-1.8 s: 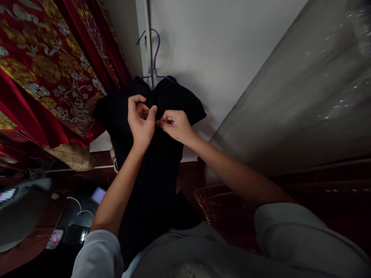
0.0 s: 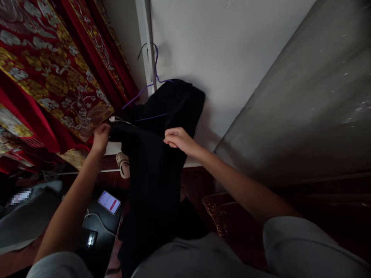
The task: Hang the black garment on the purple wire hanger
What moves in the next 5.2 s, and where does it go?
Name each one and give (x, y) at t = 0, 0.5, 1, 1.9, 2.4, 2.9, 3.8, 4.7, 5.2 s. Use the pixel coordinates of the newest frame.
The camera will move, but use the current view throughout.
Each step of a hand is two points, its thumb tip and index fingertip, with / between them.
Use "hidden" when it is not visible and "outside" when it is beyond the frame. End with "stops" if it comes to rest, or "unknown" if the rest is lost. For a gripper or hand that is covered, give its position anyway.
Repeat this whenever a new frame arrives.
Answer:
black garment: (157, 162) (153, 191) (159, 175) (155, 176) (166, 156) (162, 158) (147, 173) (152, 164) (166, 163)
purple wire hanger: (156, 78) (156, 78) (156, 78) (165, 79) (155, 73) (153, 76) (116, 99) (125, 81) (153, 74)
right hand: (164, 141)/(170, 144) (145, 163)/(141, 147) (169, 116)/(173, 111) (177, 119)/(177, 118) (216, 90)/(219, 92) unknown

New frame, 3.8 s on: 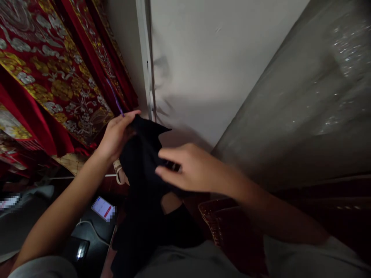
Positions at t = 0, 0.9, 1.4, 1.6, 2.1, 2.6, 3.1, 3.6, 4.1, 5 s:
black garment: (145, 178) (150, 168) (163, 168) (163, 169) (162, 162) (160, 162) (156, 163) (159, 166) (152, 165) (157, 192)
purple wire hanger: (119, 107) (127, 90) (153, 85) (153, 87) (146, 94) stops
left hand: (133, 118)/(143, 115) (100, 119)/(96, 103) (164, 166)/(168, 148) (162, 154)/(163, 138) (164, 166)/(163, 166) (161, 174)/(163, 171) (162, 175)/(163, 176) (156, 136)/(155, 131) unknown
right hand: (158, 173)/(171, 176) (192, 79)/(184, 93) (228, 88)/(207, 101) (224, 97)/(211, 107) (198, 138)/(206, 131) (166, 168)/(165, 170) (159, 149)/(160, 155) (155, 107)/(159, 118) (155, 137)/(157, 143) (155, 168)/(162, 148)

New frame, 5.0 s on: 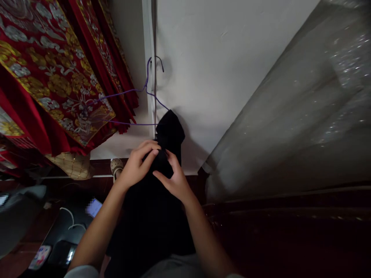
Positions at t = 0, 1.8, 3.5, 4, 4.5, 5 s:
black garment: (155, 197) (152, 188) (165, 162) (141, 189) (152, 162) (154, 168)
purple wire hanger: (145, 93) (145, 93) (151, 84) (122, 128) (183, 79) (156, 94)
left hand: (157, 152)/(162, 154) (121, 142)/(127, 142) (129, 104)/(131, 102) (140, 121)/(132, 127) (105, 121)/(123, 123) (135, 169)/(131, 163)
right hand: (154, 172)/(162, 151) (183, 124)/(191, 129) (238, 94)/(204, 102) (161, 148)/(160, 122) (186, 124)/(201, 95) (172, 135)/(183, 121)

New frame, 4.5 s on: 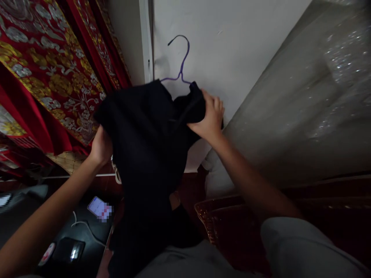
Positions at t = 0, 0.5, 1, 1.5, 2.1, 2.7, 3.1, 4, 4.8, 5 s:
black garment: (152, 158) (155, 163) (150, 164) (156, 162) (153, 168) (150, 168) (157, 188) (149, 190) (153, 185) (152, 184)
purple wire hanger: (181, 75) (155, 91) stops
left hand: (105, 118)/(123, 120) (136, 165)/(132, 159) (120, 174)/(111, 170) (154, 173)/(156, 175) (160, 113)/(158, 109) unknown
right hand: (185, 120)/(199, 91) (171, 131)/(182, 118) (159, 172)/(162, 178) (157, 161)/(157, 170) (160, 101)/(161, 116) (156, 150)/(158, 158) (177, 163)/(176, 167) (161, 126)/(159, 127) (183, 122)/(185, 125) (180, 127)/(178, 126)

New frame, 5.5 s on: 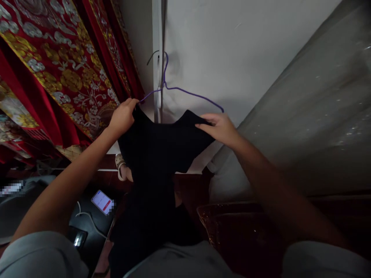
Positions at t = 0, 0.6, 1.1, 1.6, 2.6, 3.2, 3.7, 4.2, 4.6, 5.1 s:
black garment: (154, 174) (158, 164) (158, 167) (160, 165) (144, 182) (159, 153) (165, 168) (162, 159) (166, 162) (162, 160)
purple wire hanger: (165, 88) (162, 86) (163, 86) (164, 87) (128, 124) (152, 55) (162, 86) stops
left hand: (131, 112)/(141, 104) (131, 105)/(136, 104) (143, 102)/(150, 92) (132, 107)/(130, 112) (130, 138)/(135, 143) (141, 136)/(148, 122) (167, 165)/(162, 168) (166, 174)/(156, 158) (166, 174)/(156, 160) (167, 174)/(159, 163)
right hand: (195, 126)/(192, 121) (221, 106)/(223, 103) unknown

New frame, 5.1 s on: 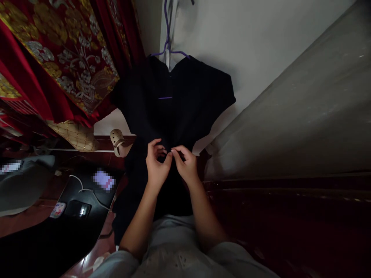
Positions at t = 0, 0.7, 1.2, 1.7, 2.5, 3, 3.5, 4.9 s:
black garment: (165, 139) (163, 139) (166, 147) (166, 148) (171, 147) (165, 143) (163, 150) (152, 166)
left hand: (170, 153)/(162, 141) (185, 161)/(186, 153) (181, 72)/(174, 76) (171, 62)/(163, 71) (181, 58)/(186, 63) (123, 11)/(127, 29) unknown
right hand: (173, 150)/(170, 152) (195, 52)/(189, 63) (177, 70)/(176, 76) (171, 81)/(166, 85) (188, 64)/(177, 91) (163, 98)/(169, 106) (161, 142)/(161, 139) (170, 92)/(174, 96)

